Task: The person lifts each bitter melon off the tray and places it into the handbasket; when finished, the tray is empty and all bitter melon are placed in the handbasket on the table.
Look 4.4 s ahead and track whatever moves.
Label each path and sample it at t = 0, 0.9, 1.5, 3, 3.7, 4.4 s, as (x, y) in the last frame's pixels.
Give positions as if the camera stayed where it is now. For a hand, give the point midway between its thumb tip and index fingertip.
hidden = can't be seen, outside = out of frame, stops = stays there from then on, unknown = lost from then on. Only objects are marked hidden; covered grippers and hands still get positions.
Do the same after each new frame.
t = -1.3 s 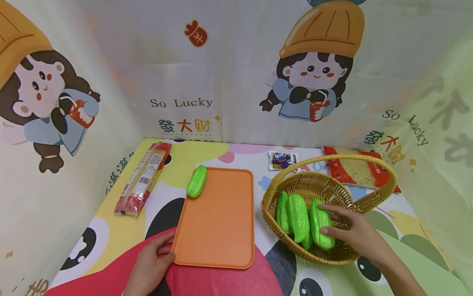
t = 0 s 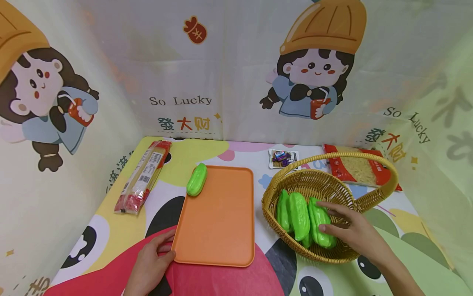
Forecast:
green bitter melon: (197, 179) (197, 179) (197, 179) (196, 181) (199, 196) (289, 221)
right hand: (320, 216) (225, 208) (196, 169) (192, 172) (197, 187) (291, 214)

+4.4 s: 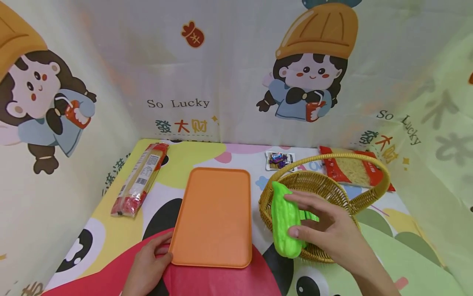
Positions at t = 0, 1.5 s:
green bitter melon: (285, 220) (315, 219)
right hand: (288, 213) (313, 209)

